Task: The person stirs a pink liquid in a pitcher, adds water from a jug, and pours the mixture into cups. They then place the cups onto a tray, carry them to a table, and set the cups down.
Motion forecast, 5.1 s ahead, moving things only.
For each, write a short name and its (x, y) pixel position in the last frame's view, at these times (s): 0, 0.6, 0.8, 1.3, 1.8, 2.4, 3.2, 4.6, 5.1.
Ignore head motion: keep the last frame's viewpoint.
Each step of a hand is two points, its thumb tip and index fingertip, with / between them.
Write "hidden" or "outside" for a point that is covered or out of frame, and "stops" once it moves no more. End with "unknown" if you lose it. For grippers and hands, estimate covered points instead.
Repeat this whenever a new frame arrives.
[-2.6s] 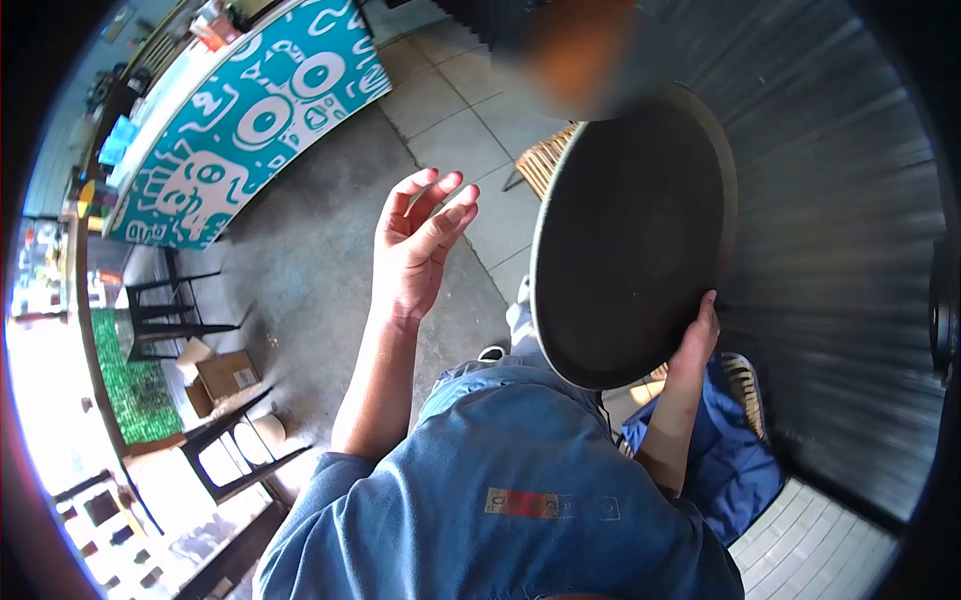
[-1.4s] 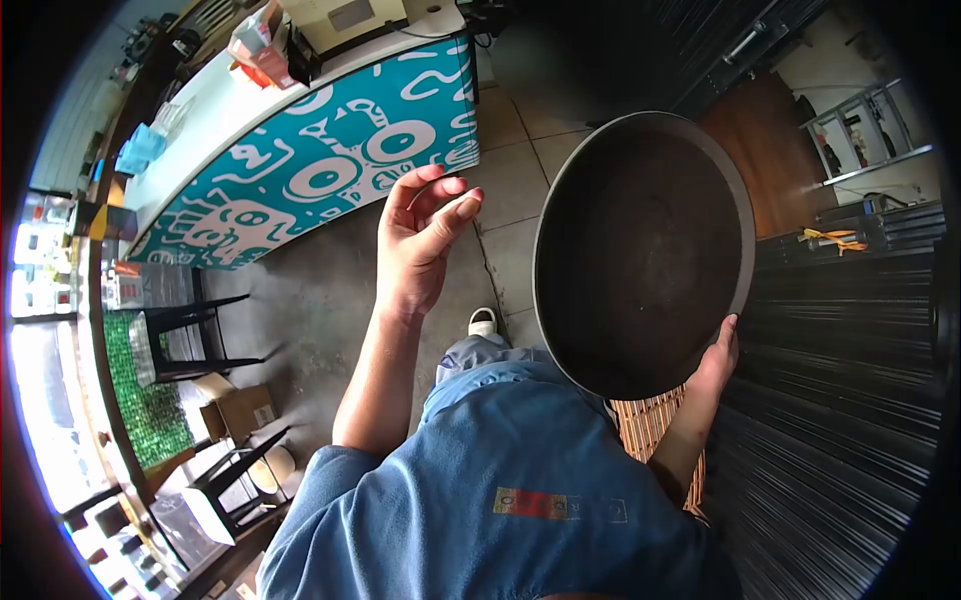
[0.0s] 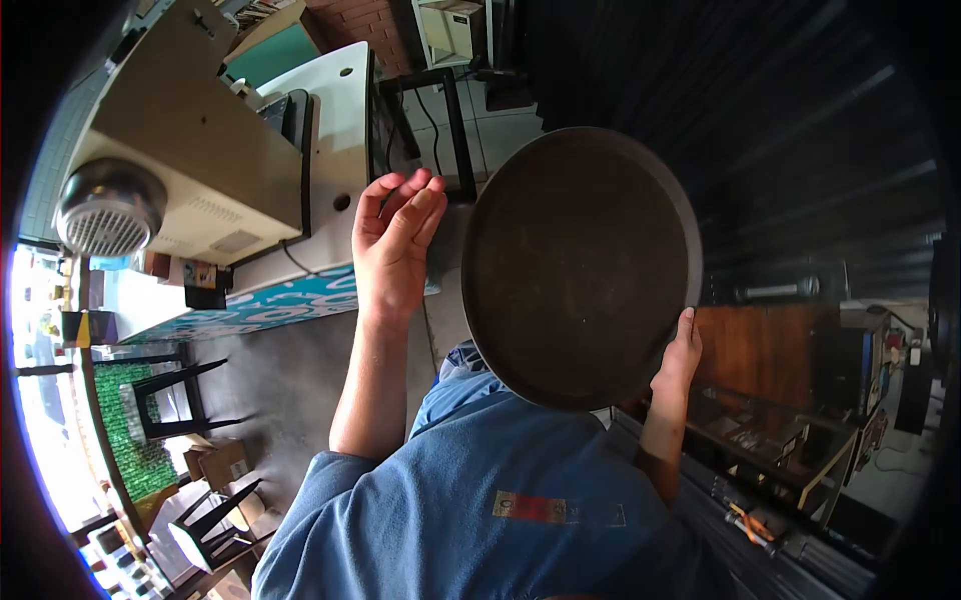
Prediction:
round dark brown serving tray: (581, 268) (546, 110) (523, 69) (482, 18) (482, 7) outside outside (260, 21) (262, 27)
left hand: (415, 197)/(398, 173) (406, 76)/(385, 76) (395, 61)/(375, 66) (392, 50)/(367, 59) (392, 5)/(382, 8) outside (293, 7)/(286, 13) (217, 45)/(215, 46) (238, 47)/(243, 49)
right hand: (692, 303)/(673, 298) (656, 122)/(642, 131) (630, 66)/(618, 77) (567, 4)/(558, 18) outside/(549, 0) outside outside outside (294, 7)/(303, 9)

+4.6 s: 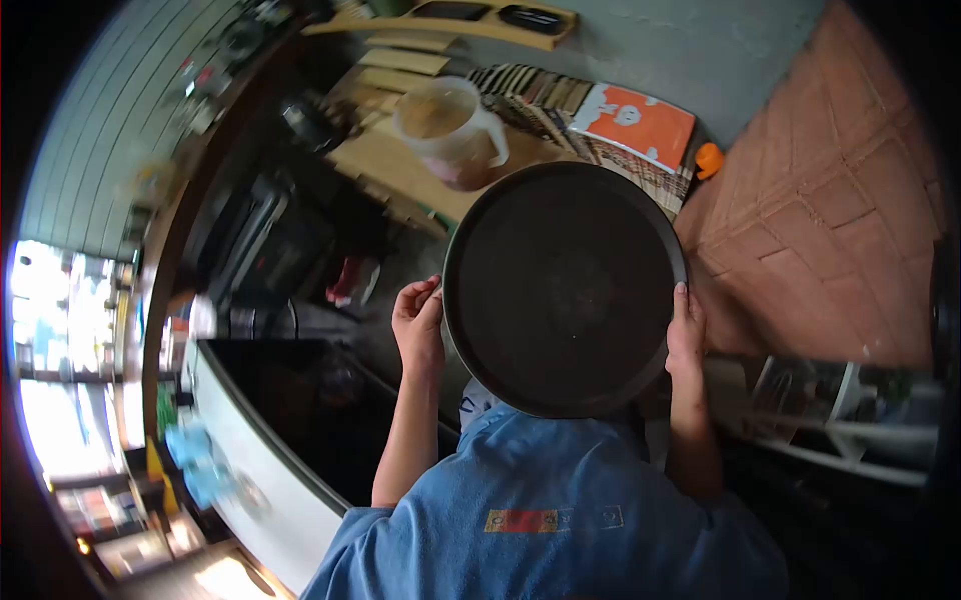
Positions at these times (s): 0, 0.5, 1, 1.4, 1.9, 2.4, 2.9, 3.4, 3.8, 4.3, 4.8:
round dark brown serving tray: (565, 289) (558, 259) (568, 246) (579, 233) (560, 213) (560, 213) (560, 213) hidden hidden hidden hidden
left hand: (434, 288)/(428, 278) (485, 232)/(494, 232) (502, 202)/(501, 207) (523, 195)/(516, 192) (438, 258)/(436, 235) (305, 325)/(293, 318) (215, 367)/(205, 362) (213, 414)/(207, 420) (228, 424)/(224, 437) (239, 475)/(237, 484) (231, 500)/(246, 506)
right hand: (682, 279)/(669, 278) (643, 297)/(650, 300) (631, 283)/(646, 279) (632, 283)/(650, 273) (595, 255)/(600, 248) (385, 224)/(389, 226) (229, 283)/(230, 282) (187, 342)/(189, 344) (190, 362)/(192, 365) (194, 410)/(198, 411) (186, 416)/(189, 416)

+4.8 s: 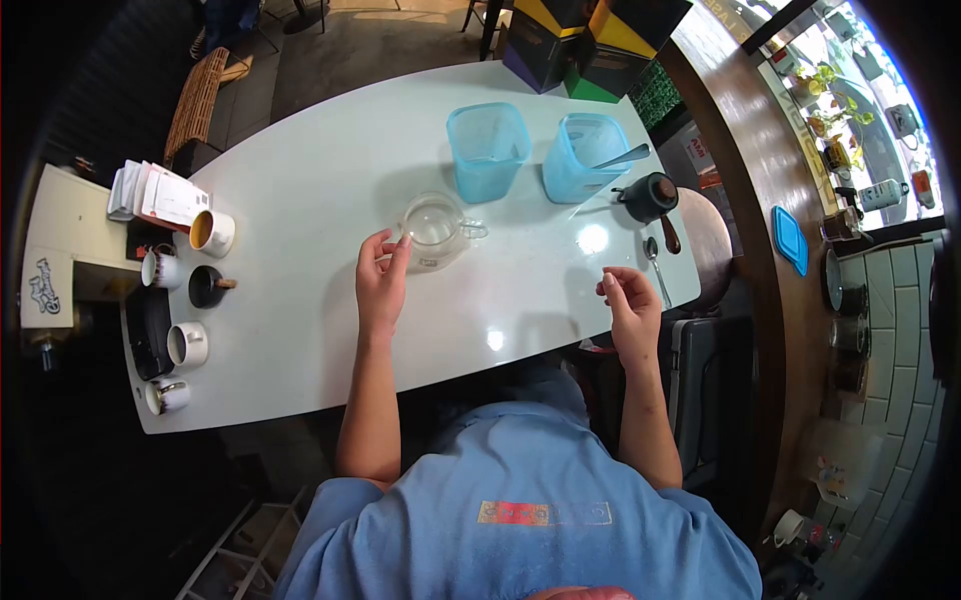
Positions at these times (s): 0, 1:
small clear glass pitcher: (432, 231) (458, 248)
left hand: (408, 235)/(392, 230) (435, 242)/(432, 223)
right hand: (607, 274)/(604, 269) (651, 170)/(647, 158)

